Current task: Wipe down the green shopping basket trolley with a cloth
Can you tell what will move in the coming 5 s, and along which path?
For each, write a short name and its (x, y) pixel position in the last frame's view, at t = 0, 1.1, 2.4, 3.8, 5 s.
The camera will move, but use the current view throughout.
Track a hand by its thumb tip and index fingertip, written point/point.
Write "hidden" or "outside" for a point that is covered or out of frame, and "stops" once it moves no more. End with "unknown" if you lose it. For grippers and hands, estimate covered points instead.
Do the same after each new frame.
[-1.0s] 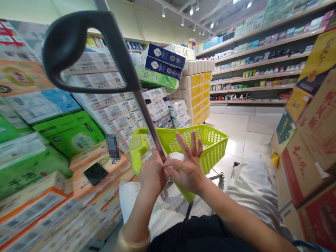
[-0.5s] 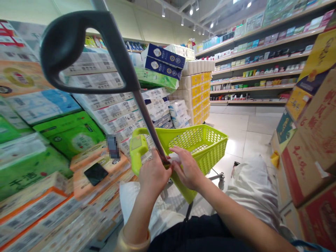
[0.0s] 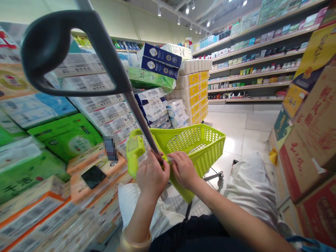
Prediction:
small white cloth: (169, 160) (178, 161) (184, 159) (189, 157) (181, 164)
left hand: (162, 160)/(154, 149) (153, 168)/(145, 152) (173, 174)/(173, 161) (174, 176)/(174, 162) (175, 177)/(176, 163)
right hand: (173, 161)/(167, 156) (180, 167)/(175, 156) (184, 164)/(178, 156) (191, 163)/(184, 155) (185, 168)/(179, 160)

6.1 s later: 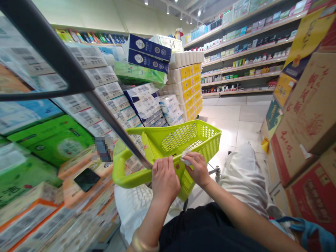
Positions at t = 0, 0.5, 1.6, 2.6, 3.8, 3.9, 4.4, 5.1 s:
small white cloth: (186, 158) (188, 158) (194, 161) (201, 154) (176, 160) (182, 157) (182, 157) (178, 157)
right hand: (186, 163)/(181, 158) (188, 161)/(184, 157) (191, 164)/(188, 160) (199, 156)/(198, 154) (181, 163)/(173, 155) (186, 161)/(178, 154) (183, 162)/(175, 157) (178, 160)/(172, 158)

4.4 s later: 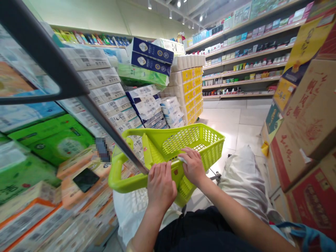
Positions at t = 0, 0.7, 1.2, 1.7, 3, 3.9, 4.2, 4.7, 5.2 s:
small white cloth: (182, 159) (178, 159) (175, 159) (176, 158) (187, 155) (182, 158) (181, 158) (183, 157) (175, 160)
left hand: (168, 180)/(171, 162) (172, 170)/(172, 156) (172, 170)/(172, 160) (171, 170)/(171, 159) (170, 172)/(171, 160) (171, 172)/(171, 159) (171, 171)/(171, 160) stops
right hand: (183, 163)/(175, 158) (178, 162)/(172, 159) (181, 163)/(173, 158) (182, 162)/(175, 157) (189, 159)/(182, 155) (188, 161)/(179, 157) (185, 161)/(177, 158) (187, 160)/(179, 157) (182, 163)/(173, 159)

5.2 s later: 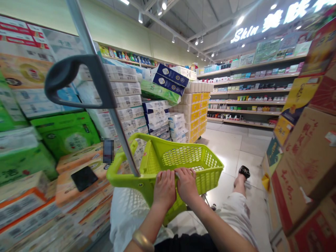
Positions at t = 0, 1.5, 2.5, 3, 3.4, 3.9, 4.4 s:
small white cloth: (177, 174) (182, 172) (181, 172) (181, 172) (184, 172) (188, 171) (191, 171)
right hand: (183, 178)/(175, 172) (188, 177)/(180, 171) (188, 177)/(179, 171) (187, 176)/(179, 171) (190, 176)/(182, 170) (193, 175)/(186, 169) (195, 176)/(189, 169)

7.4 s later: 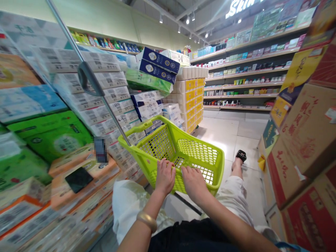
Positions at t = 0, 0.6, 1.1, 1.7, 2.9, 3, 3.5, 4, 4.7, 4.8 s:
green shopping basket trolley: (173, 153) (178, 151) (179, 148) (177, 151) (179, 150) (180, 150) (181, 149) (179, 151) (179, 149) (180, 148)
small white cloth: (182, 172) (195, 170) (190, 174) (184, 185) (199, 173) (190, 181) (194, 175) (201, 174) (198, 171) (192, 172)
left hand: (173, 167)/(175, 166) (180, 164)/(180, 163) (172, 159)/(174, 159) (170, 168)/(169, 158) (177, 168)/(181, 169) (176, 168)/(180, 169) (192, 188)/(193, 173) (186, 188)/(185, 187) (176, 181)/(175, 179) (178, 180)/(177, 179)
right hand: (186, 174)/(182, 171) (198, 171)/(194, 166) (197, 178)/(188, 169) (185, 188)/(180, 178) (197, 175)/(193, 172) (191, 179)/(187, 176) (194, 174)/(191, 173) (200, 171)/(198, 173) (198, 171)/(193, 166) (193, 172)/(189, 168)

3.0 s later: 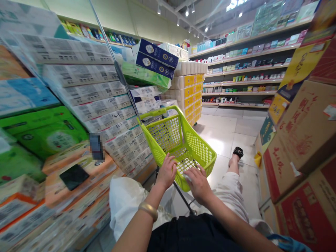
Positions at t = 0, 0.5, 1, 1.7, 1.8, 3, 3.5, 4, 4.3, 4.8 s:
small white cloth: (187, 177) (192, 172) (199, 171) (195, 167) (190, 168) (179, 176) (180, 177) (178, 177) (201, 166) (197, 167)
left hand: (174, 165)/(178, 166) (189, 185)/(191, 170) (183, 185)/(183, 183) (174, 177)/(173, 175) (176, 177)/(175, 175) (175, 179)/(175, 178) (175, 179)/(175, 178) (175, 180)/(176, 177) (177, 181)/(177, 176) (177, 181)/(177, 171)
right hand: (188, 176)/(184, 172) (192, 170)/(188, 169) (198, 167)/(196, 169) (196, 167)/(191, 163) (191, 169)/(186, 165) (183, 176)/(178, 171) (184, 176)/(178, 171) (183, 177)/(176, 172) (201, 168)/(196, 162) (197, 169)/(192, 164)

